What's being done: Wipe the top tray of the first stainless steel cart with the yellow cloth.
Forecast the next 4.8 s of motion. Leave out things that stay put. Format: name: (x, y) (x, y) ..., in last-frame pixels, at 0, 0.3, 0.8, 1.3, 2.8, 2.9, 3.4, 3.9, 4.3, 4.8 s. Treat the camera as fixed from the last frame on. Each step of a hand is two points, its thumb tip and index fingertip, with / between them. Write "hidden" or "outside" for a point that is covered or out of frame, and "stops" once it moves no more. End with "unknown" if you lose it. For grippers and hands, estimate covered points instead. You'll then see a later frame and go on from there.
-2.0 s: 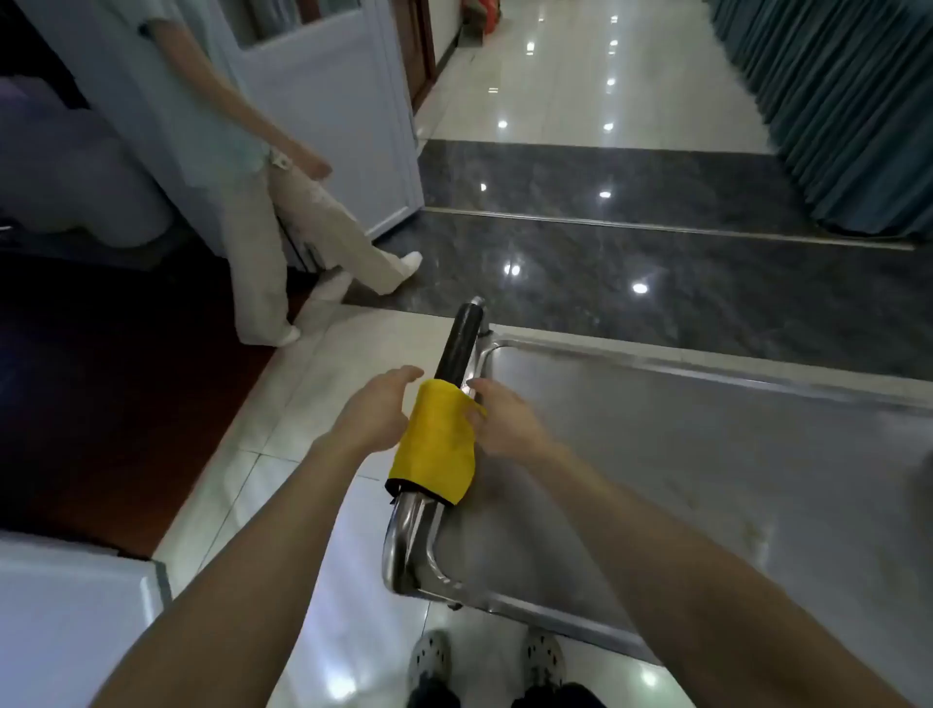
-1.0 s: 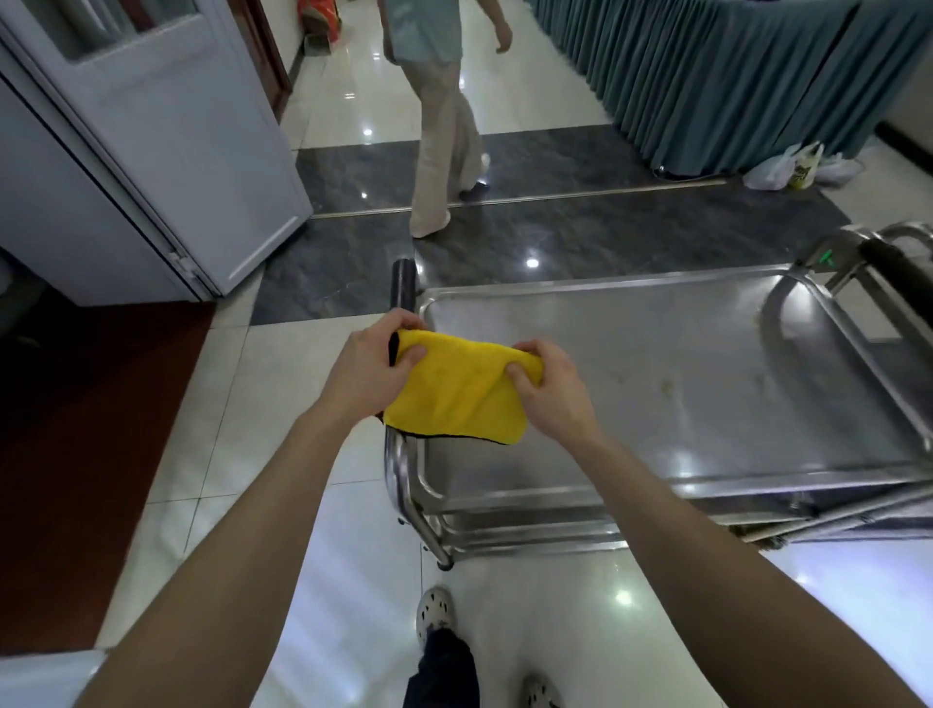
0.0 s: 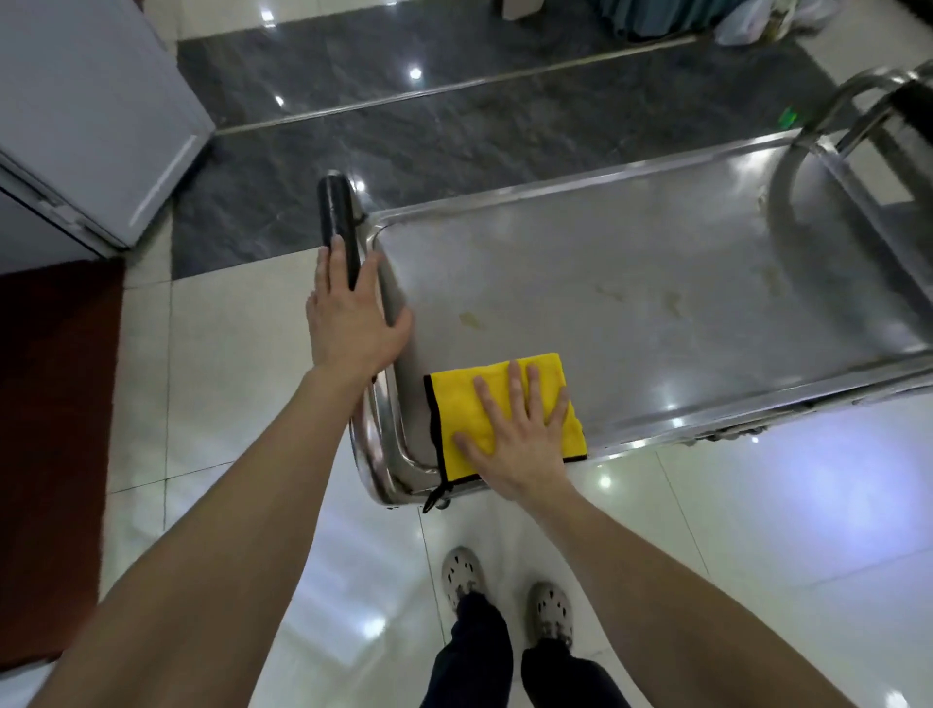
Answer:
yellow cloth with black trim: (503, 413) (510, 408) (550, 281) (452, 250) (440, 348) (448, 392) (622, 381) (647, 381) (662, 344) (564, 207)
left hand: (408, 308)/(374, 253) (374, 301)/(339, 247) (372, 302)/(337, 246) (364, 297)/(331, 241) (356, 272)/(335, 231) (364, 269)/(336, 232) (368, 267)/(342, 235) (540, 369)/(510, 279) (548, 377)/(503, 283) (548, 367)/(505, 275)
right hand: (461, 431)/(486, 376) (468, 425)/(493, 368) (507, 290)/(533, 250) (415, 265)/(430, 231) (399, 367)/(407, 326) (406, 413)/(409, 367) (581, 392)/(593, 345) (608, 390)/(623, 345) (631, 366)/(629, 318) (528, 218)/(532, 189)

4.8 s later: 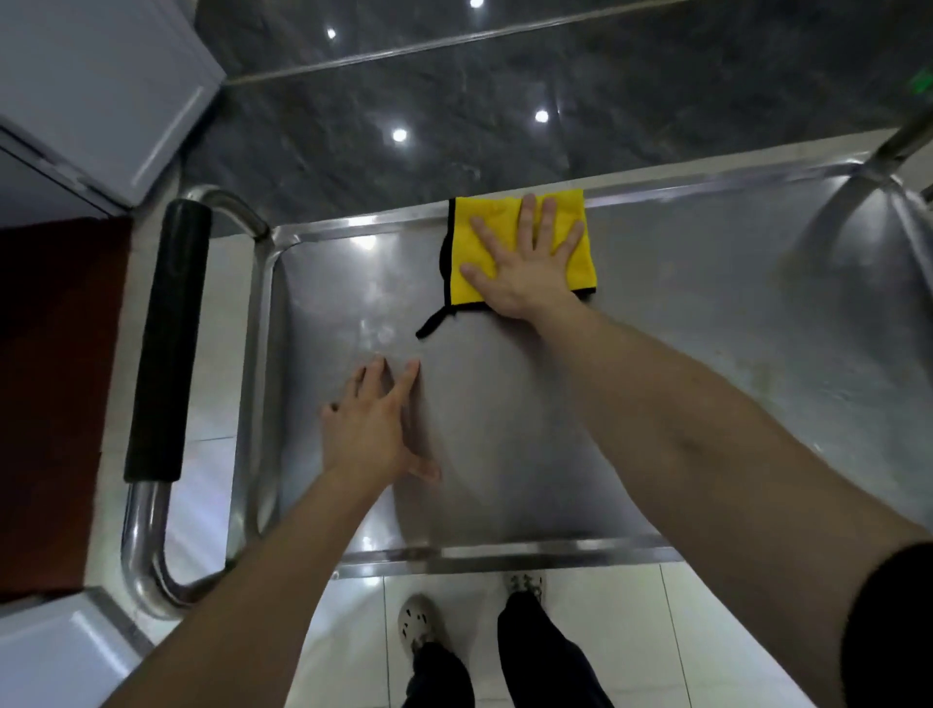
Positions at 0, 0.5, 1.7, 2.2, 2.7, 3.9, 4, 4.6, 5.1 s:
yellow cloth with black trim: (519, 250) (524, 471) (828, 443) (733, 399) (701, 228) (907, 370) (909, 376) (675, 465) (630, 226)
left hand: (447, 472)/(414, 345) (444, 482)/(414, 354) (593, 482)/(598, 373) (595, 483)/(596, 367) (602, 474)/(609, 356) (607, 487)/(608, 361) (611, 489)/(610, 365) (511, 515)/(458, 393) (510, 504)/(456, 384)
right hand: (468, 263)/(485, 219) (473, 501)/(483, 438) (803, 484)/(777, 417) (718, 462)/(682, 402) (650, 252)/(656, 211) (844, 391)/(848, 334) (838, 388)/(863, 339) (649, 519)/(622, 458) (571, 257)/(585, 212)

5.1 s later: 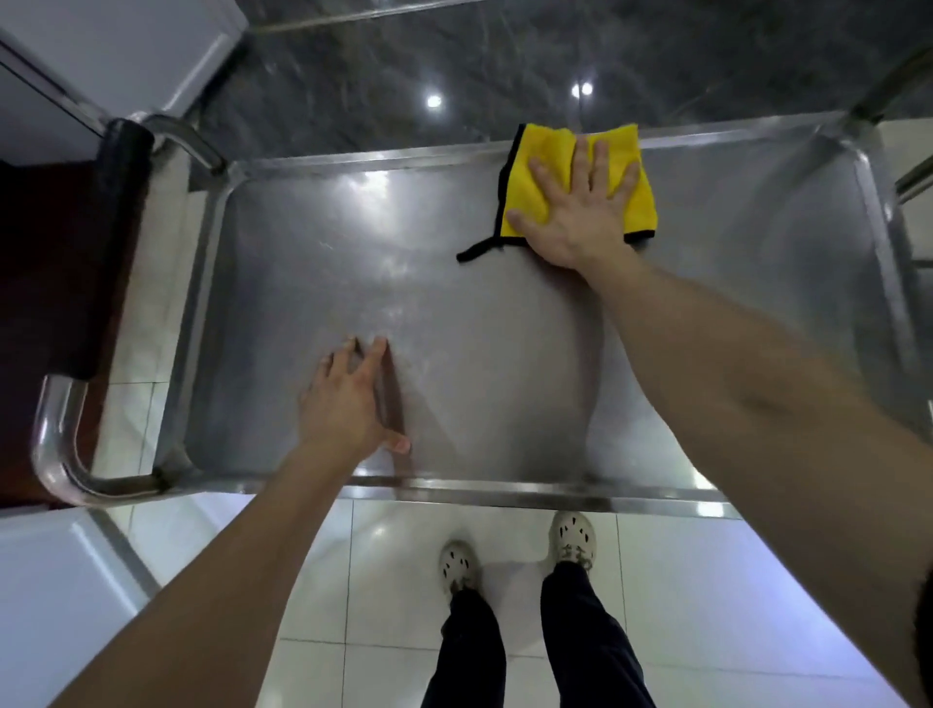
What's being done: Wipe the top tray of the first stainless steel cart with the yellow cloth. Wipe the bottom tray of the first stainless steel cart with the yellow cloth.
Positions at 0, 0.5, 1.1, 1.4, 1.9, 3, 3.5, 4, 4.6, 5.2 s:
yellow cloth with black trim: (577, 184) (481, 444) (469, 465) (423, 527) (336, 608) (389, 442) (386, 445) (418, 389) (359, 417) (506, 406)
left hand: (417, 445)/(380, 326) (400, 432)/(372, 341) (417, 451)/(406, 448) (370, 525)/(354, 520) (277, 576)/(246, 569) (348, 436)/(354, 423) (264, 452)/(254, 449) (269, 438)/(275, 460) (269, 440)/(278, 452) (272, 438)/(275, 451)
right hand: (511, 210)/(537, 167) (442, 488)/(431, 428) (509, 420)/(511, 386) (504, 518)/(502, 497) (401, 599)/(412, 561) (405, 444)/(421, 418) (347, 457)/(357, 419) (373, 400)/(396, 356) (320, 436)/(329, 395) (463, 405)/(488, 368)

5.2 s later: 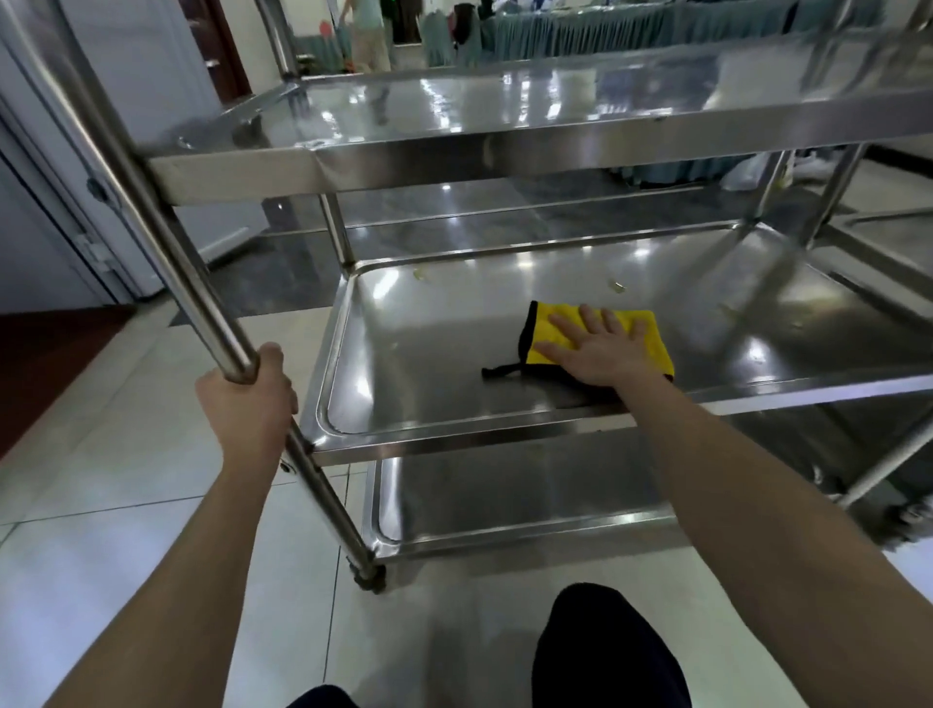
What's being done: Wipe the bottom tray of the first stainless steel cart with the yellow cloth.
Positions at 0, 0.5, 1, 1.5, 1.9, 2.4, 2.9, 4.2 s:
yellow cloth with black trim: (595, 345) (375, 354) (461, 382) (592, 359) (433, 341) (458, 384) (595, 364) (719, 309)
left hand: (274, 348)/(271, 378) (267, 347)/(271, 386) (273, 343)/(261, 380) (274, 344)/(267, 380) (276, 345)/(258, 391) (273, 346)/(270, 389) (301, 382)/(233, 382) (572, 351)/(543, 339)
right hand: (541, 342)/(559, 313) (316, 366)/(342, 331) (410, 398)/(413, 360) (533, 355)/(554, 325) (376, 345)/(404, 317) (418, 395)/(417, 360) (541, 365)/(550, 333) (677, 314)/(670, 286)

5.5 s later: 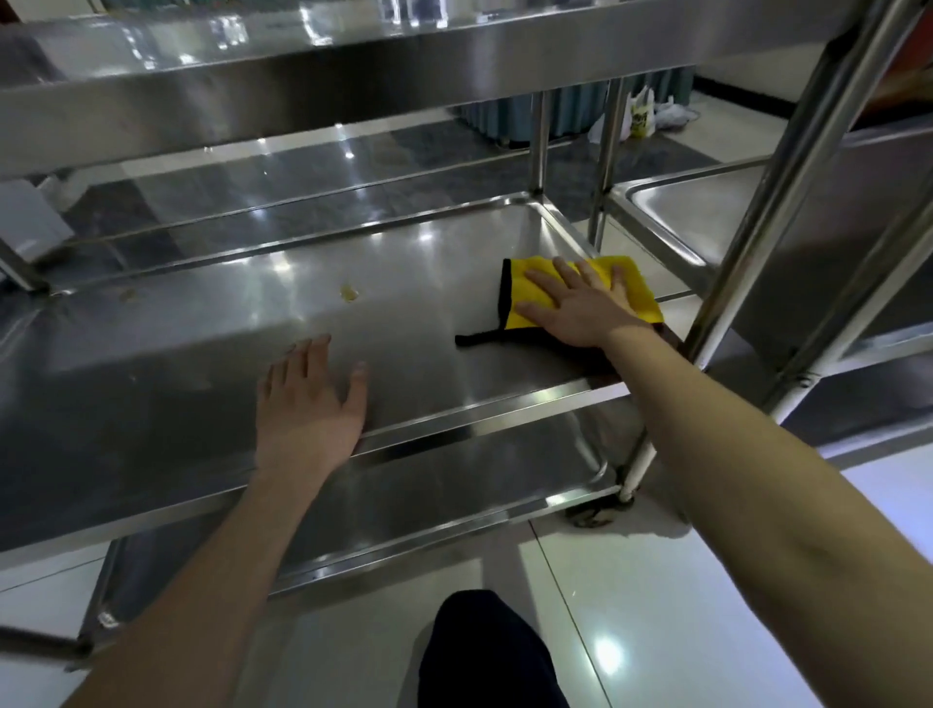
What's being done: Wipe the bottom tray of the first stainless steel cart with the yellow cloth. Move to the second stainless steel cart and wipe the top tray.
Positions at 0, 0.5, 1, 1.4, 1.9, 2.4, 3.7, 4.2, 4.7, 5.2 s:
yellow cloth with black trim: (576, 298) (493, 349) (477, 328) (459, 332) (349, 339) (343, 404) outside hidden hidden outside
left hand: (355, 365)/(320, 342) (335, 361)/(305, 341) (341, 357)/(311, 340) (195, 404)/(178, 398) (187, 396)/(180, 388) (173, 397)/(167, 393) outside unknown
right hand: (522, 303)/(533, 272) (450, 373)/(441, 329) (417, 343)/(434, 300) (395, 350)/(409, 305) (282, 365)/(298, 319) (273, 459)/(280, 387) outside unknown

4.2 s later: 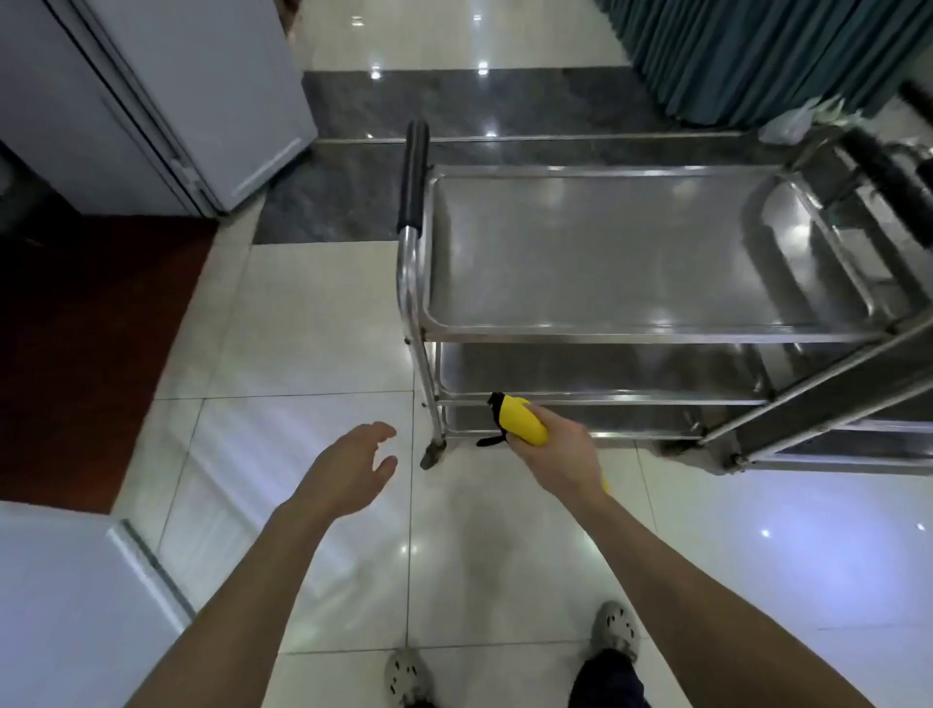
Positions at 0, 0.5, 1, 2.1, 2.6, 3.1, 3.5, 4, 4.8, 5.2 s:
yellow cloth with black trim: (525, 425) (350, 376) (308, 205) (445, 77) (528, 87) (602, 95) (642, 117) (668, 124) (638, 270) (631, 281)
left hand: (393, 455)/(393, 428) (246, 379)/(252, 355) (216, 201)/(222, 188) (430, 44)/(435, 53) (547, 76)/(531, 84) (618, 102)/(630, 110) (663, 100)/(661, 100) (710, 127)/(723, 125) (663, 270)/(670, 282) (706, 255)/(726, 250)
right hand: (508, 434)/(513, 407) (336, 387)/(333, 359) (297, 213)/(301, 194) (433, 81)/(448, 77) (516, 79)/(542, 72) (594, 81)/(619, 91) (625, 140)/(641, 157) (646, 129)/(640, 138) (617, 265)/(618, 275) (656, 270)/(647, 294)

